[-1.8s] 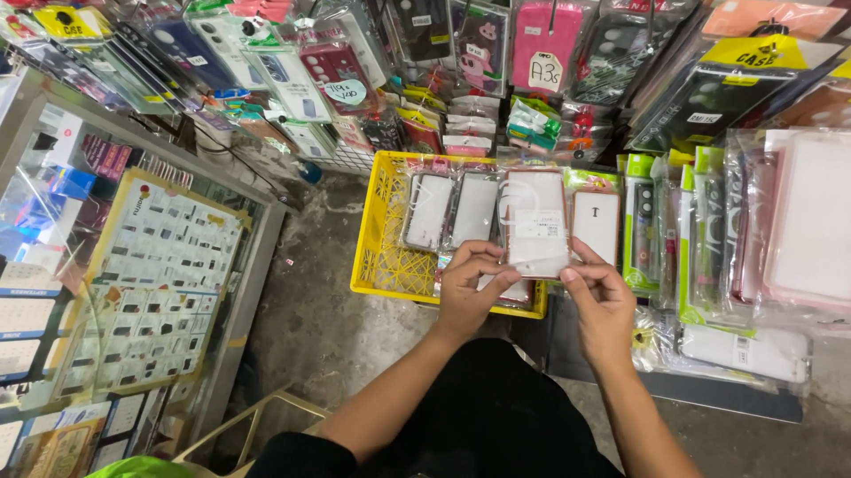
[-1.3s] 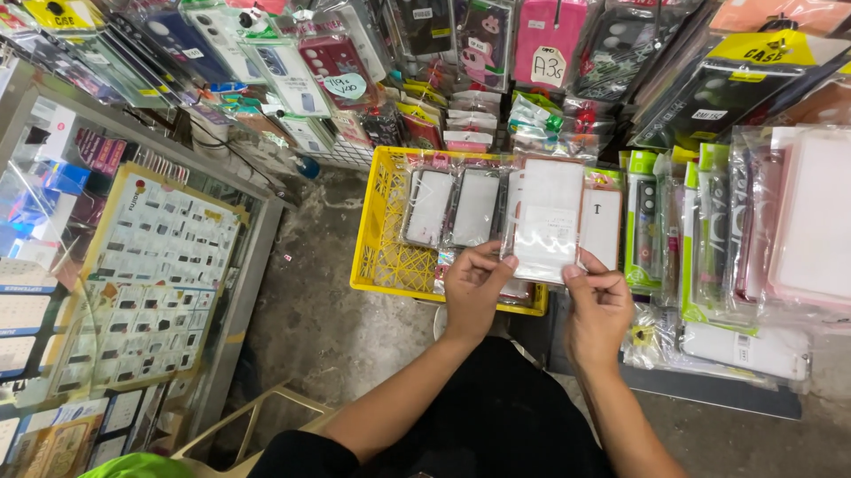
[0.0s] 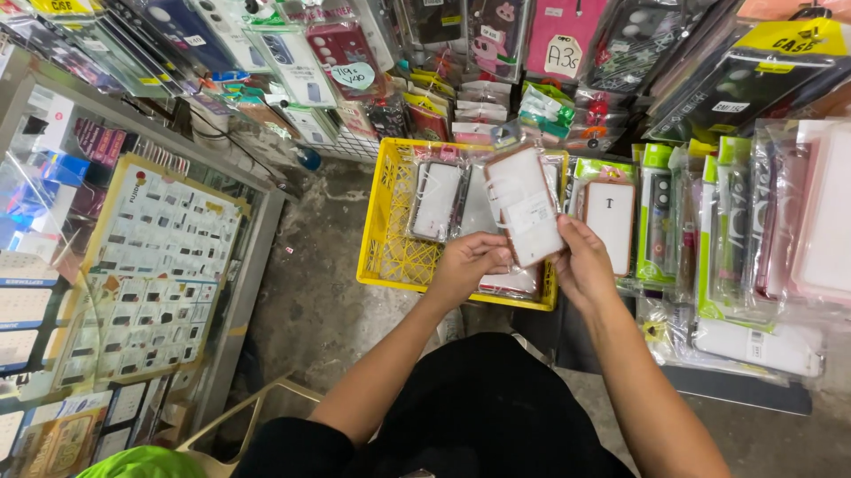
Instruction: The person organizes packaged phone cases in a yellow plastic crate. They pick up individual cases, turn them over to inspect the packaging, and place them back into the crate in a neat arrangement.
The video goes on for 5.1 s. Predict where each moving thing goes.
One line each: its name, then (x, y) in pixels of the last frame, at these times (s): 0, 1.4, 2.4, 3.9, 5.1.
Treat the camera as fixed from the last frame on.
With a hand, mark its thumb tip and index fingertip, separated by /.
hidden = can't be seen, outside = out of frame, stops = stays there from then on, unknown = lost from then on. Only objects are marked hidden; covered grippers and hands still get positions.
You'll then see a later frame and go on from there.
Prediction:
packaged brown-rimmed phone case with white label: (523, 206) (496, 268) (517, 270) stops
brown-rimmed phone case with black mark: (609, 226) (609, 226) (618, 233) (694, 252) (554, 214)
clear plastic sleeve with pink tab: hidden hidden (614, 218) (602, 235) (622, 254)
left hand: (503, 252)/(509, 242) (473, 281)/(457, 269) (585, 257)/(578, 237) (588, 295)/(589, 289) (596, 317)/(605, 306)
right hand: (566, 220)/(555, 219) (494, 280)/(513, 274) (587, 275)/(638, 255) (704, 273)/(706, 265) (571, 215)/(565, 215)

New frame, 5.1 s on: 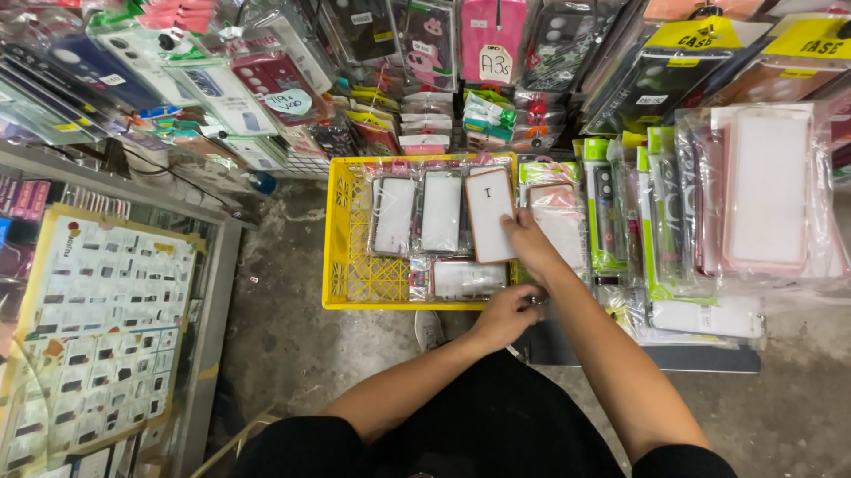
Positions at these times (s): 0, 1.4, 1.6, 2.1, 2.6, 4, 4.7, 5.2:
brown-rimmed phone case with black mark: (491, 215) (548, 226) (544, 229) (534, 220) (525, 222) (556, 203) (542, 198) (550, 199)
clear plastic sleeve with pink tab: (556, 246) (493, 228) (489, 230) (494, 233) (492, 230) (515, 232) (500, 223) (505, 221)
left hand: (541, 310)/(548, 298) (491, 287)/(490, 283) (497, 287)/(492, 282) (496, 296)/(498, 288) (491, 277)/(500, 273) (472, 307)/(495, 290) (482, 262)/(495, 252) (498, 286)/(499, 261)
right hand: (505, 214)/(502, 214) (566, 229)/(547, 221) (562, 229)/(539, 219) (549, 224)/(535, 220) (548, 223)/(538, 222) (577, 210)/(561, 204) (563, 200)/(551, 200) (571, 200)/(554, 197)

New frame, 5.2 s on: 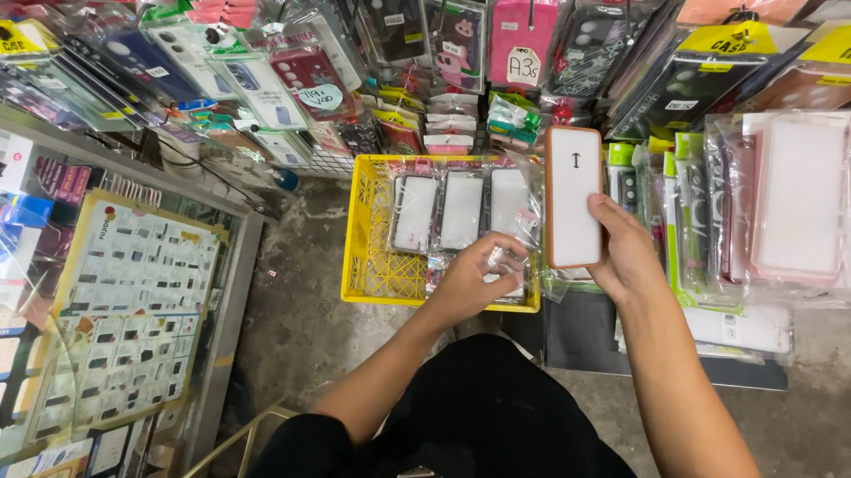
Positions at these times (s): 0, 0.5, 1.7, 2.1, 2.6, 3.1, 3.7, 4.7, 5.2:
brown-rimmed phone case with black mark: (574, 198) (571, 201) (553, 290) (551, 285) (550, 265) (548, 241) (530, 243) (522, 235) (521, 234)
clear plastic sleeve with pink tab: (529, 216) (522, 224) (518, 187) (491, 208) (542, 219) (545, 212) (527, 241) (519, 228) (519, 228)
left hand: (519, 279)/(522, 255) (504, 259)/(511, 244) (528, 269)/(520, 217) (534, 293)/(526, 251) (552, 307)/(518, 241) (541, 302)/(511, 234) (527, 318)/(513, 253) (515, 288)/(523, 284) (518, 303)/(524, 260)
right hand: (598, 198)/(579, 195) (591, 205)/(580, 204) (572, 281)/(569, 267) (569, 277)/(564, 259) (590, 263)/(602, 249) (546, 304)/(589, 243) (545, 282)/(556, 248) (546, 310)/(550, 285) (563, 314)/(555, 308)

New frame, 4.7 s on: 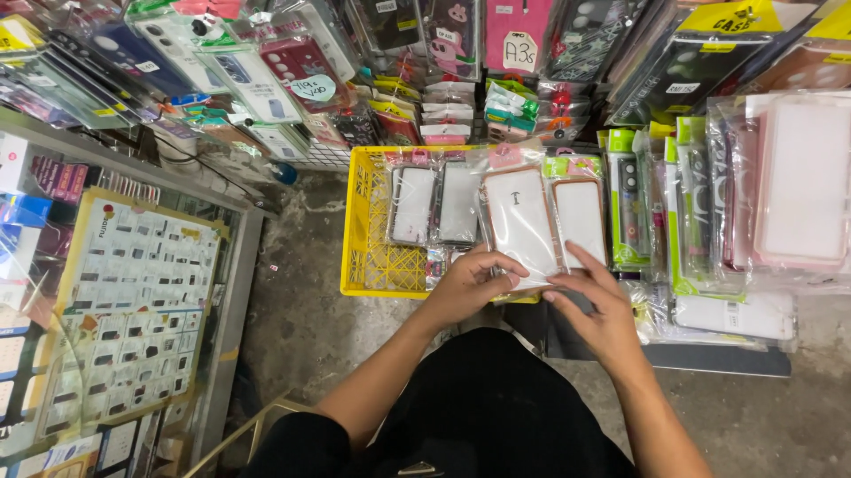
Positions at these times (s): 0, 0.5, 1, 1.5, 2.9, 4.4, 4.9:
brown-rimmed phone case with black mark: (521, 226) (520, 225) (538, 223) (532, 226) (514, 257) (501, 258) (496, 257)
clear plastic sleeve with pink tab: (519, 219) (518, 219) (538, 217) (531, 222) (513, 255) (500, 254) (496, 253)
left hand: (515, 280)/(524, 275) (518, 295)/(523, 251) (516, 294)/(525, 267) (523, 287)/(521, 254) (527, 290)/(510, 262) (482, 279)/(477, 279) (471, 279)/(468, 287)
right hand: (547, 301)/(550, 276) (564, 305)/(556, 299) (548, 300)/(563, 249) (570, 280)/(573, 272) (543, 286)/(547, 274) (529, 282)/(527, 287) (517, 283)/(521, 293)

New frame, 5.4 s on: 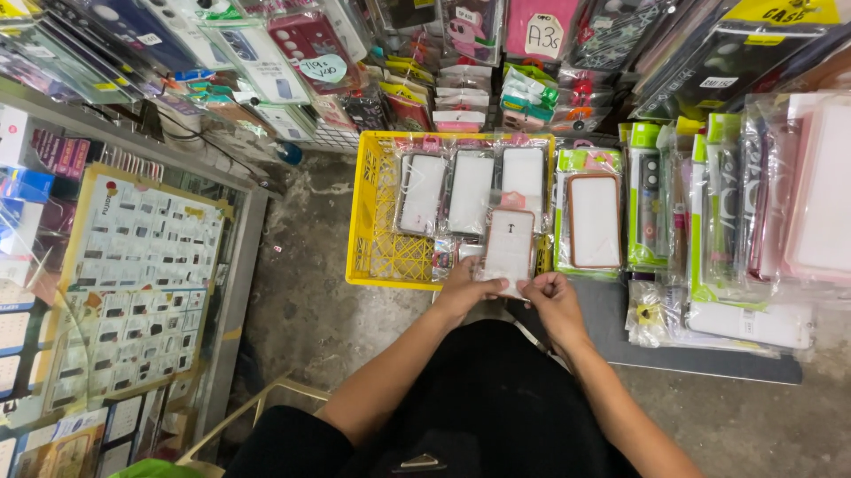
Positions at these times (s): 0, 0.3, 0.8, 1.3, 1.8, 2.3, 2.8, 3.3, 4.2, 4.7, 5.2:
brown-rimmed phone case with black mark: (509, 247) (523, 243) (526, 242) (516, 251) (489, 254) (479, 264) (501, 263) (506, 265) (515, 265) stops
clear plastic sleeve with pink tab: (509, 244) (523, 239) (526, 238) (515, 246) (484, 253) (475, 264) (496, 263) (500, 265) (510, 264) stops
plain brown-rimmed phone case: (594, 220) (594, 220) (594, 220) (594, 220) (594, 220) (594, 220) (594, 220) (594, 220) (604, 227) (623, 203) (615, 249)
left hand: (504, 281)/(492, 261) (513, 279)/(513, 264) (517, 272)/(516, 271) (495, 279)/(507, 276) (439, 248)/(440, 251) (447, 260)/(445, 261) (452, 261)/(435, 254) (490, 281)/(488, 263) (583, 249)/(568, 246) (566, 222)/(575, 230) (568, 273)/(572, 239)
right hand: (521, 284)/(532, 285) (528, 286)/(523, 278) (528, 276)/(526, 273) (551, 274)/(534, 281) (527, 244)/(526, 241) (515, 268)/(517, 241) (495, 309)/(506, 285) (534, 299)/(533, 282) (595, 290)/(598, 272) (619, 245)/(618, 237) (633, 277)/(629, 270)

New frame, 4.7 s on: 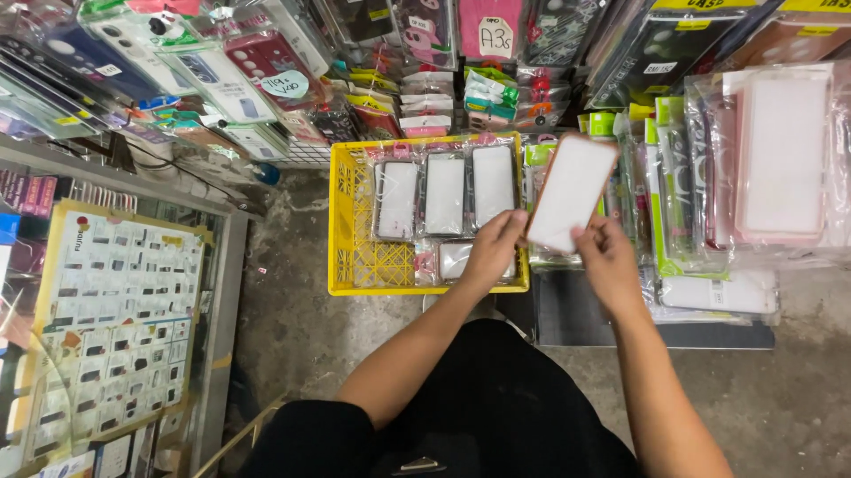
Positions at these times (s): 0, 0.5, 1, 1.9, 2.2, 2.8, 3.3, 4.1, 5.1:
plain brown-rimmed phone case: (570, 193) (568, 237) (587, 308) (584, 316) (581, 315) (588, 319) (587, 206) (567, 168) (604, 161)
clear plastic sleeve with white print: hidden hidden (555, 214) (555, 214) (555, 214) (553, 212) (521, 236) (510, 251) (525, 250)
left hand: (524, 216)/(535, 224) (535, 266)/(535, 232) (527, 264)/(538, 252) (534, 266)/(540, 221) (521, 253)/(528, 235) (539, 239)/(533, 211) (494, 251)/(500, 221) (468, 258)/(470, 261) (472, 263)/(466, 251)
right hand: (576, 234)/(575, 226) (592, 262)/(588, 257) (624, 319)/(612, 318) (623, 322)/(610, 325) (620, 321)/(607, 323) (625, 325)/(609, 324) (605, 231)/(587, 208) (581, 203)/(575, 203) (606, 204)/(604, 203)

